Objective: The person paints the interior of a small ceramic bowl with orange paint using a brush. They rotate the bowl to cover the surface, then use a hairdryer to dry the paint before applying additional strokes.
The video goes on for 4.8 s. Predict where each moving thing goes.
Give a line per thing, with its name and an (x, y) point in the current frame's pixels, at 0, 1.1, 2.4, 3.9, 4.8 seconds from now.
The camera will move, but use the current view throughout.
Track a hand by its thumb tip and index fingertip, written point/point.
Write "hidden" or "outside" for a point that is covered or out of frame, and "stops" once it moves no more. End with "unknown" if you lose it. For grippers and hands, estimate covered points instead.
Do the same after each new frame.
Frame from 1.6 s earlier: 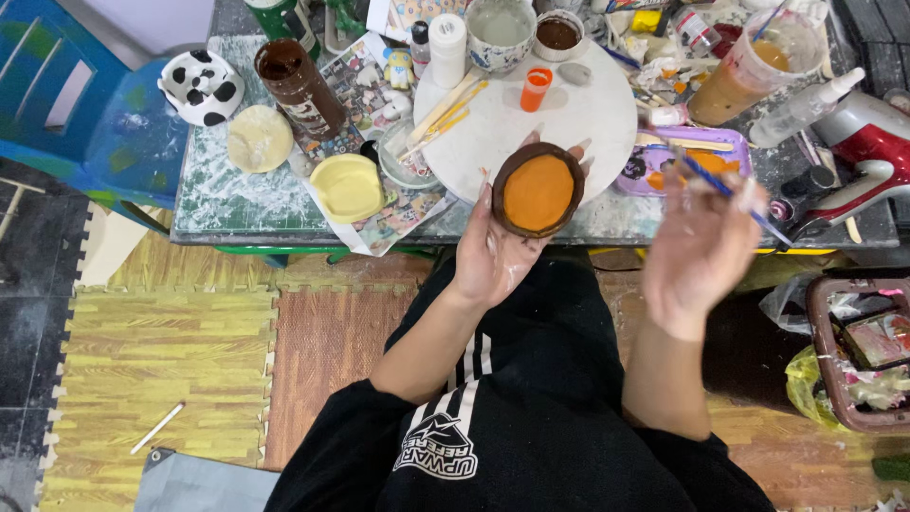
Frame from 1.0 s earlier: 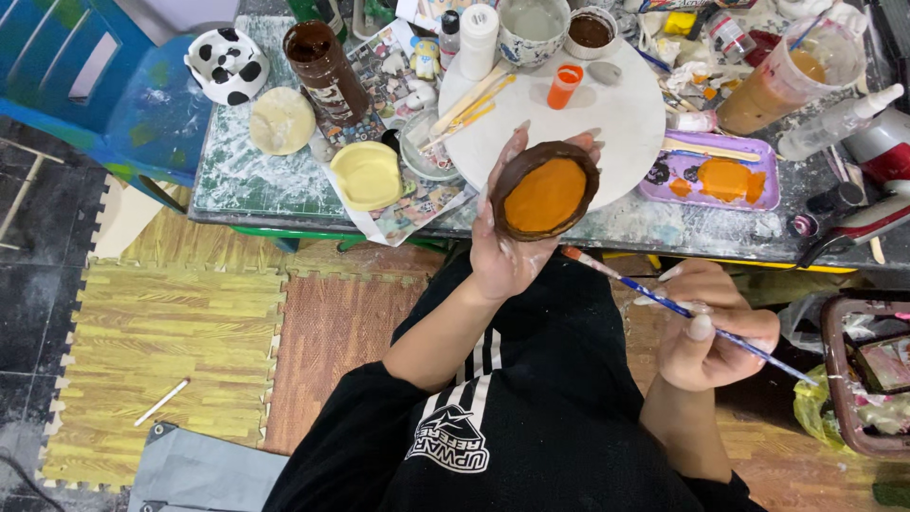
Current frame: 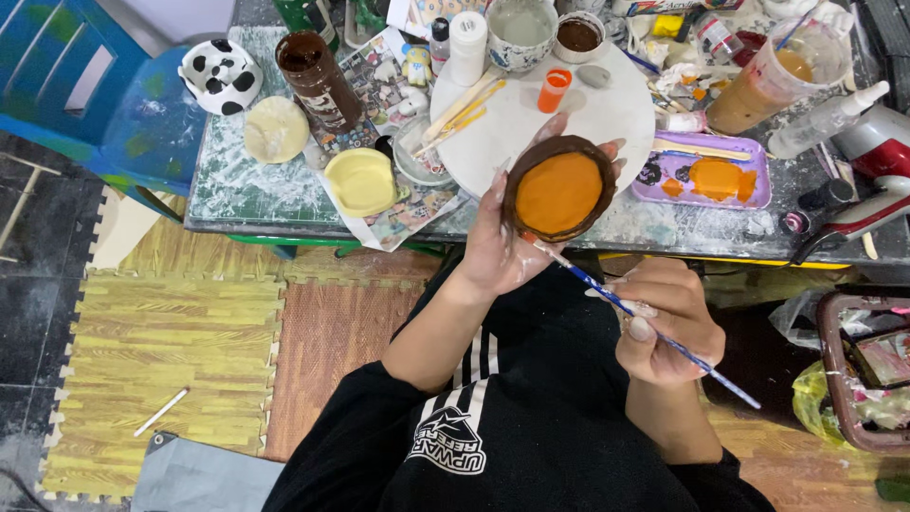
small brown bowl with orange interior: (559, 189) (553, 191) (556, 209) (557, 226) (568, 227)
blue-handled paintbrush: (640, 320) (645, 336) (681, 334) (686, 331) (694, 338)
left hand: (499, 168)/(562, 120) (491, 176)/(548, 121) (489, 203)/(570, 141) (494, 231)/(591, 184) (511, 241)/(583, 195)
right hand: (632, 318)/(638, 309) (642, 334)/(668, 333) (677, 320)/(705, 324) (687, 313)/(717, 320) (695, 323)/(723, 326)

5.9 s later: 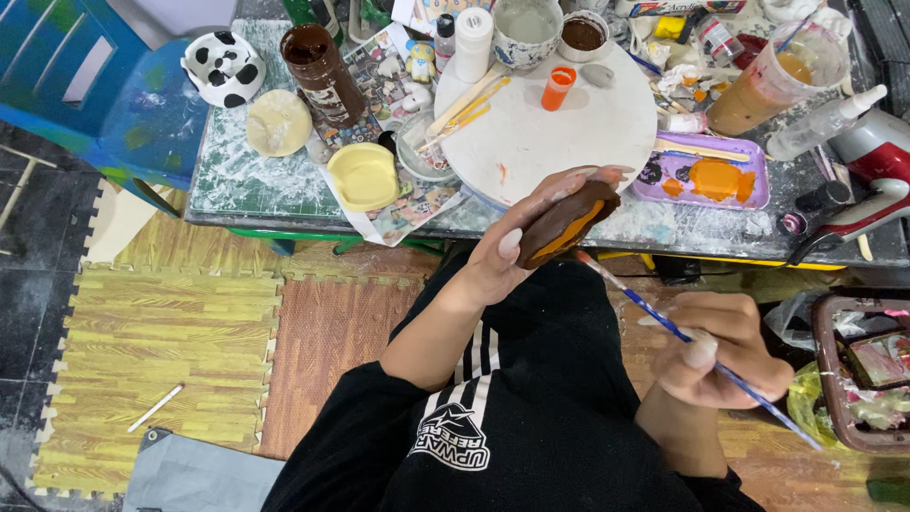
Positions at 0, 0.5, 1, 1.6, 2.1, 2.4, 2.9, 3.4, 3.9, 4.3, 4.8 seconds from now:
small brown bowl with orange interior: (567, 225) (565, 225) (568, 225) (576, 233) (574, 233) (574, 234) (555, 197) (561, 194) stops
blue-handled paintbrush: (697, 348) (674, 352) (676, 349) (675, 349) (694, 339) (692, 342) (751, 339) (710, 324) (698, 334) (732, 316) (721, 322)
left hand: (508, 238)/(583, 183) (512, 242)/(577, 190) (513, 242)/(582, 189) (536, 262)/(596, 201) (531, 260)/(593, 199) (523, 259)/(589, 197) (498, 179)/(566, 130) (507, 176)/(572, 126) (506, 174)/(571, 130) (508, 165)/(581, 132) (510, 163)/(585, 135)
right hand: (690, 342)/(714, 343) (661, 338)/(682, 351) (668, 339)/(694, 343) (656, 334)/(677, 341) (675, 323)/(694, 333) (676, 324)/(704, 332) (757, 330)/(781, 338) (701, 309)/(735, 317) (688, 314)/(718, 321) (735, 300)/(765, 315) (704, 302)/(732, 312)

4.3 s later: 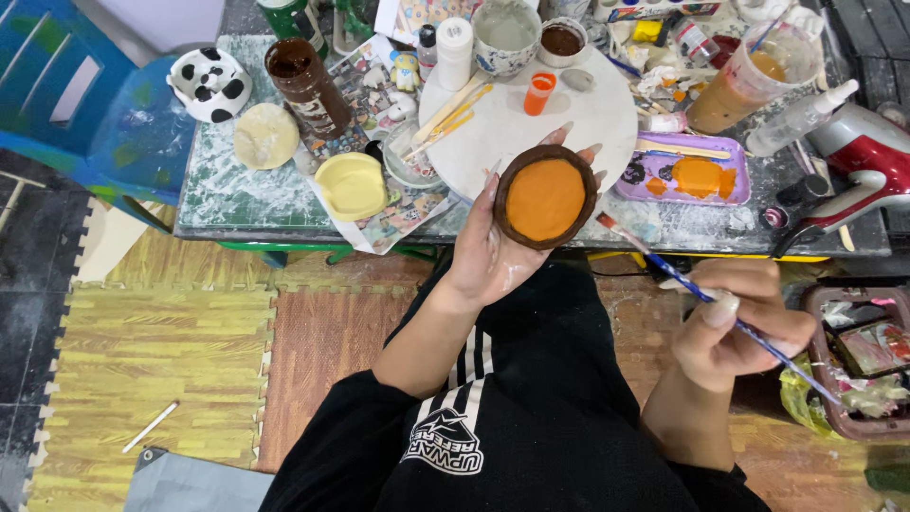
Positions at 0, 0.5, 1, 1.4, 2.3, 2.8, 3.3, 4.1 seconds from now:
small brown bowl with orange interior: (545, 196) (548, 198) (547, 195) (558, 197) (571, 203) (571, 207) (574, 212) (565, 188)
blue-handled paintbrush: (718, 309) (707, 314) (735, 311) (767, 275) (703, 264) (705, 275) (708, 287) (761, 288)
left hand: (492, 166)/(564, 132) (494, 164)/(567, 134) (496, 161)/(570, 137) (513, 158)/(591, 148) (526, 175)/(588, 165) (530, 177)/(595, 168) (535, 170)/(610, 170) (519, 165)/(585, 148)
right hand: (721, 292)/(750, 306) (690, 295)/(718, 304) (746, 298)/(767, 310) (786, 281)/(793, 291) (699, 251)/(736, 269) (707, 269)/(736, 288) (718, 277)/(745, 294) (775, 282)/(787, 295)

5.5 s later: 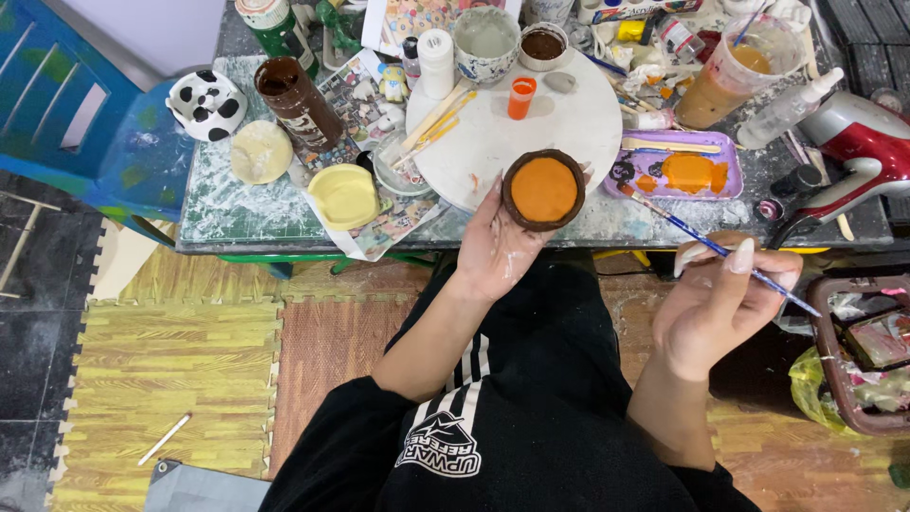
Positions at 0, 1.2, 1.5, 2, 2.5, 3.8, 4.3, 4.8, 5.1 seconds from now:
small brown bowl with orange interior: (543, 191) (523, 178) (520, 178) (513, 176) (524, 198) (528, 216) stops
blue-handled paintbrush: (721, 252) (659, 271) (634, 270) (675, 280) (729, 298) (589, 317) stops
left hand: (498, 178)/(543, 160) (492, 186)/(510, 160) (494, 190)/(499, 159) (474, 190)/(504, 153) (463, 178)/(535, 132) (465, 196)/(537, 153) stops
right hand: (744, 254)/(744, 266) (659, 261)/(687, 272) (635, 260)/(663, 268) (681, 271)/(708, 283) (758, 292)/(762, 305) (578, 302)/(591, 313) (579, 298)/(595, 312) (575, 299)/(587, 316) (578, 299)/(585, 323)

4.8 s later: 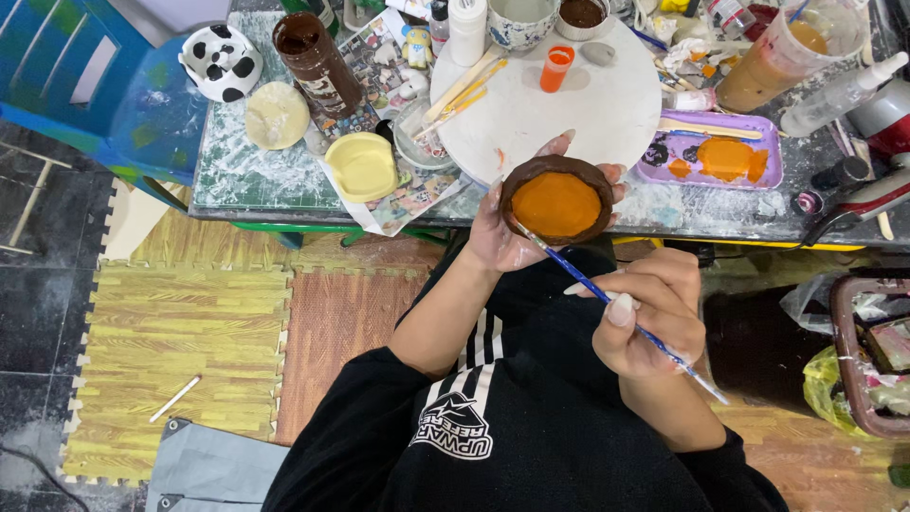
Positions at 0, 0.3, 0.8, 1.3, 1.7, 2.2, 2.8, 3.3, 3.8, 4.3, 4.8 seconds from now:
small brown bowl with orange interior: (556, 202) (555, 201) (558, 209) (559, 213) (563, 215) (561, 215) (563, 216) (566, 214) stops
blue-handled paintbrush: (619, 309) (619, 311) (635, 322) (664, 317) (666, 323) (663, 319) (668, 318) (691, 307) (694, 312) (703, 310) (694, 301)
left hand: (491, 177)/(573, 134) (490, 173)/(572, 135) (494, 193)/(576, 151) (496, 209)/(581, 164) (506, 219)/(588, 173) (505, 221)/(588, 175) (508, 224)/(589, 183) (511, 227)/(584, 191) (519, 232)/(581, 193) (518, 225)/(592, 185) (519, 230)/(590, 193)
right hand: (607, 293)/(616, 310) (609, 292)/(613, 318) (624, 298)/(615, 316) (653, 289)/(658, 318) (651, 290)/(658, 316) (650, 288)/(660, 313) (659, 285)/(681, 297) (680, 273)/(707, 288) (680, 273)/(706, 293) (691, 271)/(718, 289) (676, 266)/(702, 285)

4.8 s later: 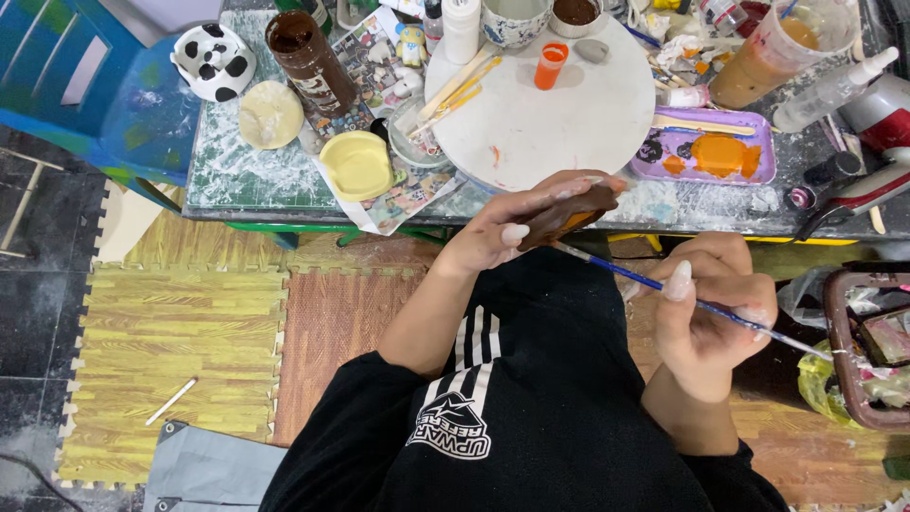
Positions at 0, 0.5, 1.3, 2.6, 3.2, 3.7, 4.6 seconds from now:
small brown bowl with orange interior: (567, 218) (569, 218) (566, 219) (572, 219) (549, 182) (551, 183) (565, 185)
blue-handled paintbrush: (690, 300) (703, 294) (684, 289) (699, 298) (757, 309) (690, 316) (733, 302)
left hand: (513, 232)/(584, 194) (515, 232)/(587, 193) (512, 231)/(584, 192) (520, 233)/(589, 194) (493, 157)/(569, 117) (498, 160)/(571, 115) (513, 164)/(583, 123)
right hand: (672, 264)/(698, 284) (688, 257)/(715, 282) (666, 255)/(697, 272) (691, 261)/(718, 278) (770, 274)/(796, 295) (691, 290)/(732, 306) (729, 274)/(764, 300)

